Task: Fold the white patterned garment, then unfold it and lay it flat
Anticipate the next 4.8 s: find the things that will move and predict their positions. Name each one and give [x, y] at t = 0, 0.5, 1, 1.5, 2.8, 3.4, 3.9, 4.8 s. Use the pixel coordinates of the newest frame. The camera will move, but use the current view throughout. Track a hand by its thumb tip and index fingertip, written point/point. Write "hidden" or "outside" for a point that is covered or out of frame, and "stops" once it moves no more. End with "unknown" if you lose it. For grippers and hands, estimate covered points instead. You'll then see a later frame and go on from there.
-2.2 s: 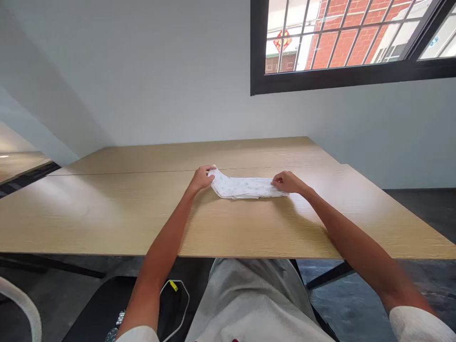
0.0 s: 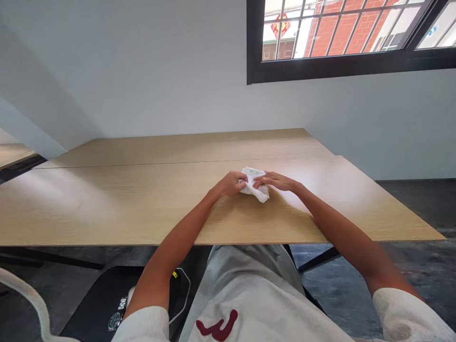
white patterned baby pants: [254, 183] [250, 179] [252, 180] [247, 175] [248, 188] [249, 191] [249, 191] [252, 194]
left hand: [243, 184]/[247, 186] [245, 168]/[239, 166] [245, 186]/[249, 173] [239, 180]/[240, 172] [243, 179]/[247, 173] [248, 192]/[247, 185] [239, 179]/[244, 180] [245, 196]/[244, 189]
right hand: [259, 181]/[256, 190] [257, 192]/[263, 189] [260, 181]/[265, 181] [259, 179]/[268, 183] [255, 181]/[251, 181] [255, 190]/[257, 186] [254, 188]/[258, 187] [258, 194]/[258, 188]

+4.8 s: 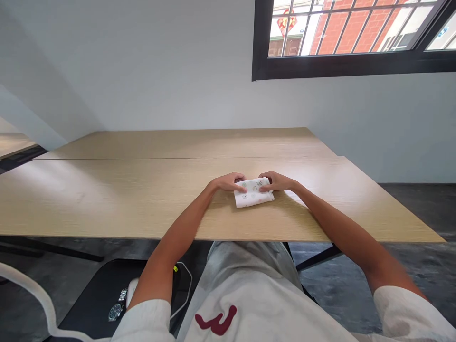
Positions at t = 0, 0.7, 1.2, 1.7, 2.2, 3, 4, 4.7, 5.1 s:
white patterned baby pants: [254, 192] [252, 195] [254, 185] [258, 193] [291, 266] [252, 188] stops
left hand: [247, 193]/[245, 187] [250, 196]/[251, 184] [243, 186]/[253, 181] [243, 181]/[252, 178] [213, 231]/[211, 241] [270, 232]/[277, 215] [229, 185]/[227, 170] [232, 196]/[229, 170] [231, 185]/[226, 171]
right hand: [260, 191]/[260, 186] [263, 190]/[256, 189] [262, 185]/[268, 180] [257, 186]/[262, 182] unknown

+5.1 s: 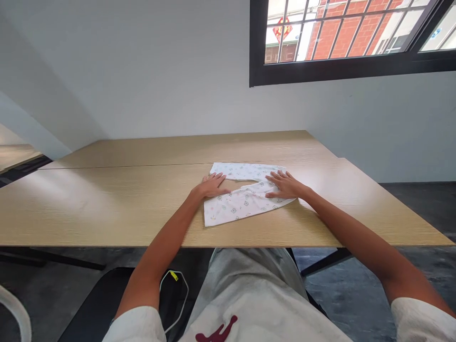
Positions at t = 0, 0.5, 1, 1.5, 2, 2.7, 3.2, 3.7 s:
left hand: [231, 190]/[226, 176] [231, 200]/[229, 176] [227, 189]/[225, 175] [222, 198]/[221, 175] [236, 189]/[237, 179] [237, 201]/[233, 175] [236, 202]/[230, 173] [233, 201]/[228, 172]
right hand: [265, 196]/[265, 177] [266, 196]/[266, 177] [266, 196]/[266, 177] [272, 188]/[270, 176] [269, 185]/[266, 183] [274, 182]/[271, 178] [271, 185]/[268, 183] [280, 179]/[280, 182]

